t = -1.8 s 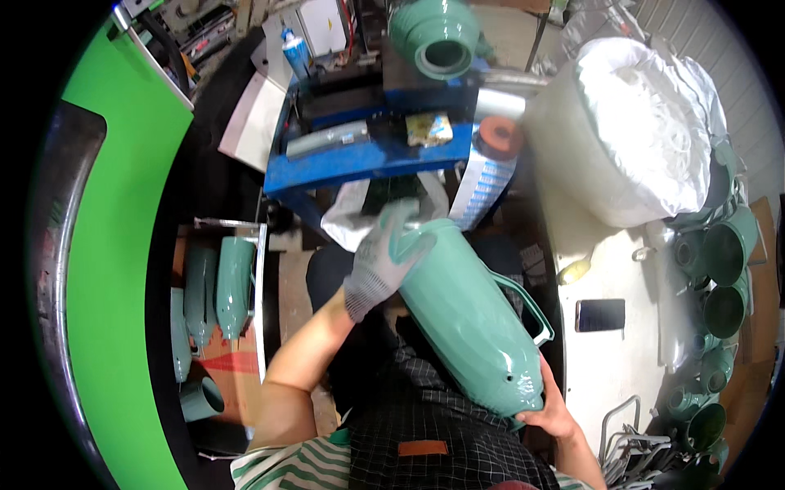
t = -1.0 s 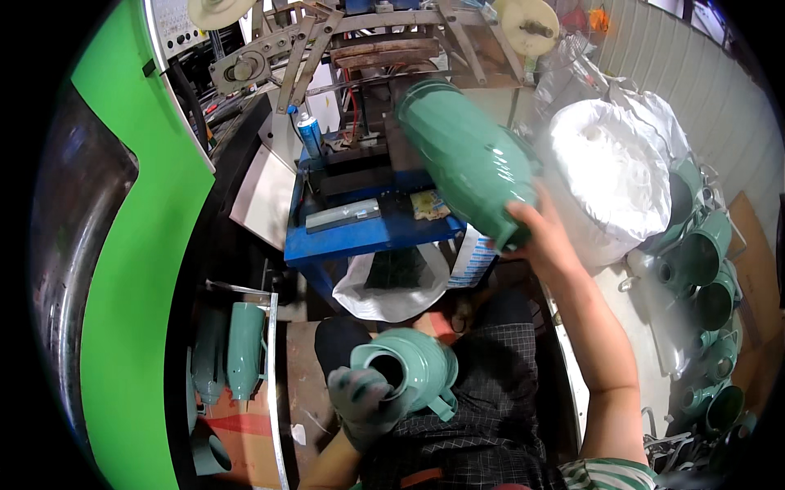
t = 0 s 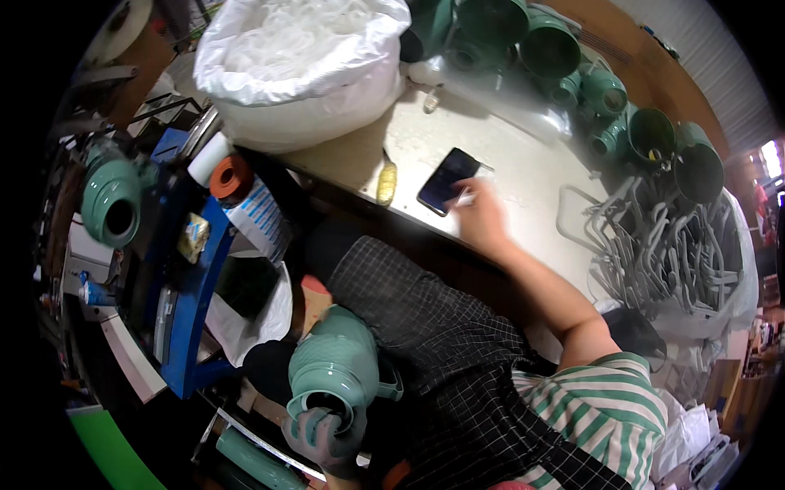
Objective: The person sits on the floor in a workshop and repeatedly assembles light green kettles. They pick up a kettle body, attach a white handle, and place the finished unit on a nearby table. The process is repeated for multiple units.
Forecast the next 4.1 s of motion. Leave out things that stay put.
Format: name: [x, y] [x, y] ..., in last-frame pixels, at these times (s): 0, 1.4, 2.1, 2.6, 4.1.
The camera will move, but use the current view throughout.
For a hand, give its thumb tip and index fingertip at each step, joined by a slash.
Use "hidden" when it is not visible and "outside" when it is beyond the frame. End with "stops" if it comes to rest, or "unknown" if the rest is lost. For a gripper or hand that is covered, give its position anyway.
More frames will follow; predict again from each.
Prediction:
light green kettle body: [335, 367] [330, 397] [322, 405] [331, 415] hidden
white U-shaped handle: hidden [215, 375] [233, 344] [217, 339] hidden
left hand: [354, 405]/[339, 417] [255, 378]/[274, 377] [279, 432]/[258, 413] [258, 435]/[227, 405] outside/[290, 482]
right hand: [455, 213]/[463, 194] [385, 396]/[310, 356] [313, 323]/[324, 333] [300, 338]/[295, 323] [355, 266]/[339, 255]

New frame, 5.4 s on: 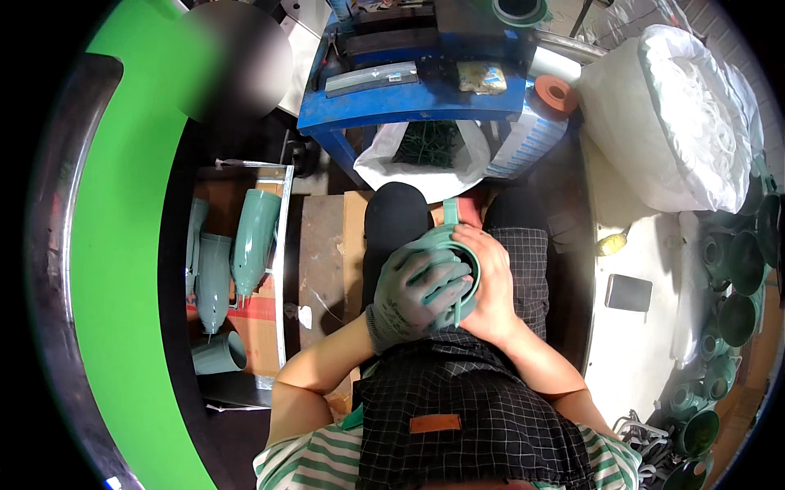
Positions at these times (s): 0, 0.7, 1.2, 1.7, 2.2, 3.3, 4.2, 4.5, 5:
light green kettle body: [444, 263] [432, 265] [448, 201] [484, 269] [478, 265] [470, 246] [472, 260] stops
translucent white ring: hidden hidden hidden hidden [537, 222] hidden [486, 257] stops
left hand: [453, 301]/[466, 272] [446, 320]/[440, 290] [476, 264]/[444, 197] [491, 294]/[494, 259] [490, 284]/[493, 231] [450, 244]/[457, 226] [533, 135]/[531, 118] [530, 129]/[526, 118] [532, 126]/[527, 120]
right hand: [442, 285]/[459, 237] [425, 298]/[434, 255] [454, 245]/[472, 196] [697, 127]/[698, 115] [554, 233]/[565, 221] [461, 290]/[473, 275] [546, 135]/[550, 127] [539, 135]/[542, 120] [540, 133]/[543, 122]

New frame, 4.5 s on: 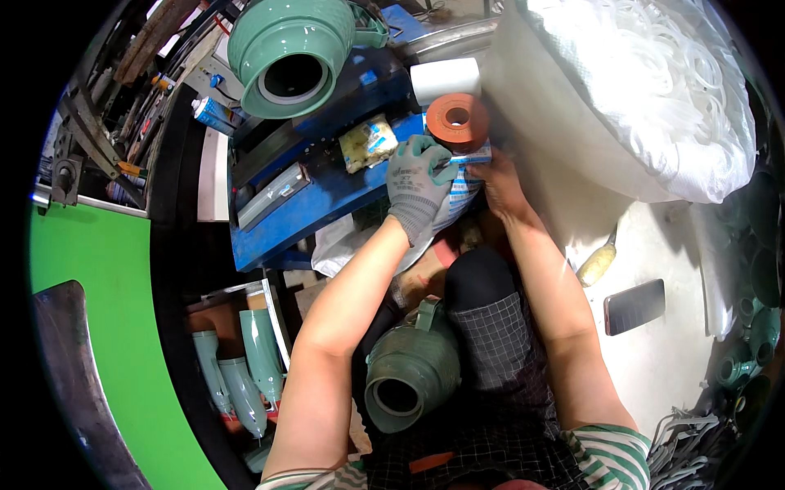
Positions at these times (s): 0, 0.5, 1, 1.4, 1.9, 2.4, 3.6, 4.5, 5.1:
light green kettle body: [292, 51] [292, 51] [292, 51] [292, 51] [292, 51] [292, 51] [393, 412] [416, 398] [428, 418]
light green kettle body: [412, 374] [412, 374] [412, 374] [434, 376] [416, 391] [431, 395] [213, 95] [270, 44] [270, 44]
strip of blue-white stickers: [461, 184] [462, 184] [453, 199] stops
small blue-white sticker: hidden hidden [388, 317] [384, 358] [377, 329] hidden hidden hidden hidden
left hand: [452, 171]/[443, 159] [453, 167]/[445, 161] [388, 323]/[379, 312] [384, 377]/[378, 360] [366, 333]/[365, 328] [384, 342]/[351, 308] [407, 417]/[385, 419] [388, 421]/[372, 428] [413, 434]/[407, 429]
right hand: [468, 168]/[466, 147] [469, 166]/[468, 149] [522, 352]/[508, 344] [513, 451]/[532, 374] [500, 444]/[536, 378] [545, 433]/[540, 372] [309, 81]/[380, 48] [483, 300]/[479, 283] [704, 398]/[699, 395]

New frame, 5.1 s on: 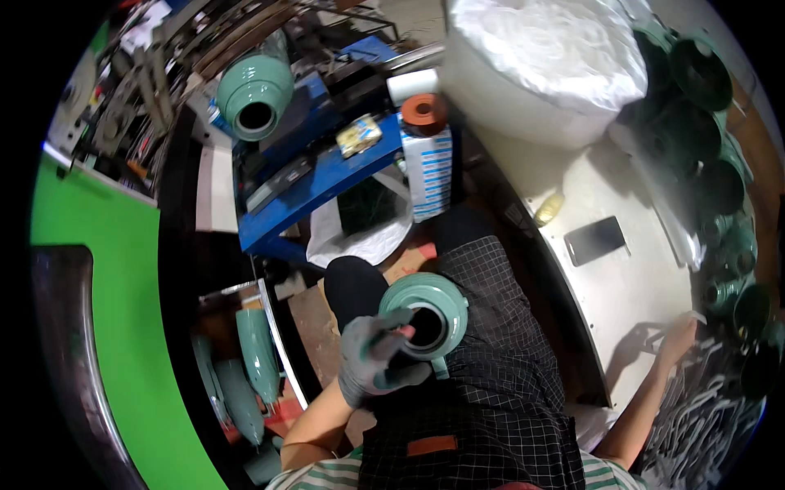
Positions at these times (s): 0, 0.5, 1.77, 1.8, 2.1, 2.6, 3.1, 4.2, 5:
light green kettle body: [423, 316] [389, 323] [410, 353] [409, 354] [422, 364] [547, 286] [725, 200] hidden hidden
light green kettle body: [258, 355] [258, 355] [258, 355] [258, 355] [258, 355] hidden hidden [243, 382] [379, 315]
white U-shaped handle: [695, 318] [357, 231] [360, 248] [361, 250] [378, 237] [505, 207] hidden hidden hidden
left hand: [412, 352]/[406, 326] [329, 268]/[318, 263] [356, 375]/[322, 336] [365, 377]/[330, 336] [394, 352]/[352, 301] [332, 329]/[266, 195] [317, 305]/[309, 284] [273, 400]/[267, 403] [410, 354]/[398, 327]
right hand: [689, 312]/[684, 313] [441, 345]/[397, 284] [440, 287]/[443, 305] [438, 293]/[437, 308] [412, 278]/[408, 297] [634, 264]/[609, 248] [721, 187]/[720, 195] [442, 285]/[429, 265] [390, 345]/[375, 300]

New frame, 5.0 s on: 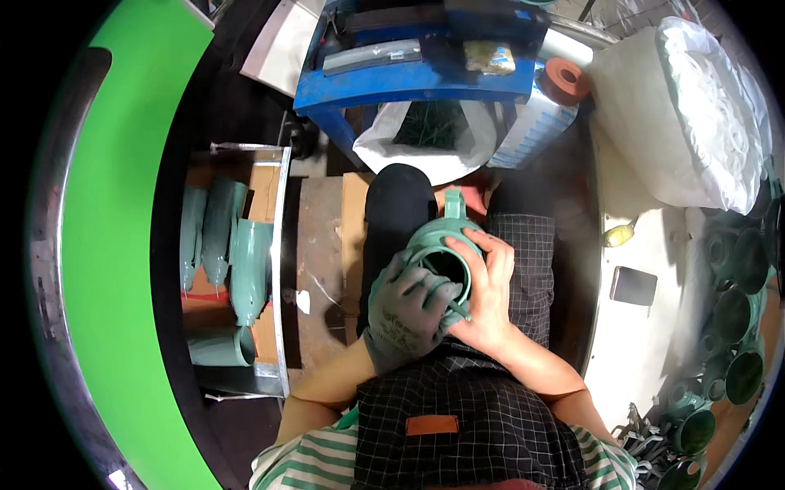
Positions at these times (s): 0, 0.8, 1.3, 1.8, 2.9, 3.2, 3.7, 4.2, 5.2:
light green kettle body: [442, 255] [487, 268] [497, 272] [478, 272] [478, 232] [469, 252] [469, 252] [469, 252] [491, 257]
strip of blue-white stickers: [532, 132] [532, 132] [532, 132] [532, 132] [532, 132] [532, 132] [549, 115] [554, 114] [533, 129]
left hand: [450, 312]/[458, 279] [489, 302]/[487, 243] [498, 286]/[504, 240] [483, 263]/[484, 229] [455, 234]/[463, 220] [475, 200]/[487, 181] [546, 121]/[549, 108] [549, 115]/[551, 104] [433, 200]/[437, 200]
right hand: [433, 292]/[451, 238] [649, 197]/[654, 196] [712, 125]/[712, 124] [488, 253]/[511, 247] [457, 281]/[468, 260] [545, 174]/[563, 156] [553, 122]/[551, 114] [554, 123]/[553, 114] [514, 369]/[561, 300]

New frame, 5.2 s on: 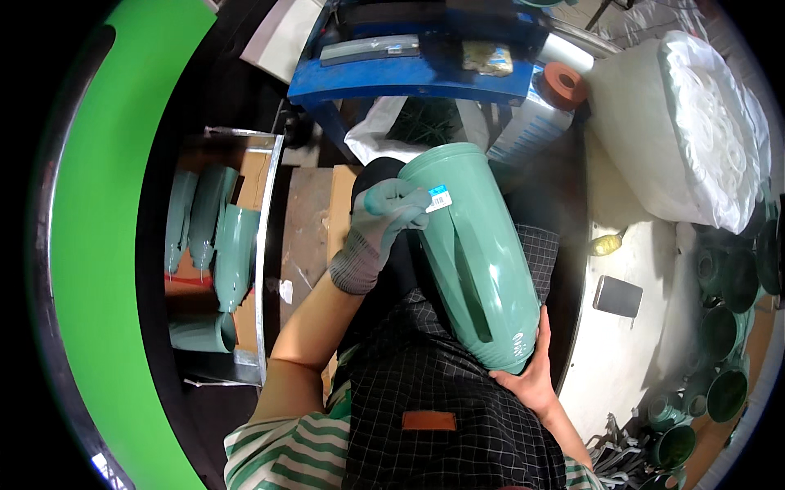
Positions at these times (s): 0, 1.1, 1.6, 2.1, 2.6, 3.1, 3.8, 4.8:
light green kettle body: hidden outside [353, 187] [417, 259] [453, 274] [466, 272] [466, 267] [473, 268]
light green kettle body: [472, 257] [602, 241] [594, 25] outside [692, 57] [692, 57] [692, 57] hidden
bunch of white handles: hidden hidden hidden hidden hidden [618, 442] [631, 401] [611, 398]
small blue-white sticker: hidden hidden hidden hidden [470, 230] hidden hidden [440, 219]
left hand: [417, 196]/[422, 196] [553, 59]/[542, 10] [328, 249]/[305, 255] [406, 284]/[390, 278] [403, 305]/[395, 305] [446, 308]/[438, 294] [438, 303]/[456, 282] [391, 146]/[405, 152]
right hand: [491, 372]/[542, 306] [590, 378]/[601, 321] [630, 145]/[626, 110] outside [606, 298]/[629, 296] [621, 423]/[621, 441] [641, 384]/[634, 393] [484, 326]/[525, 254]

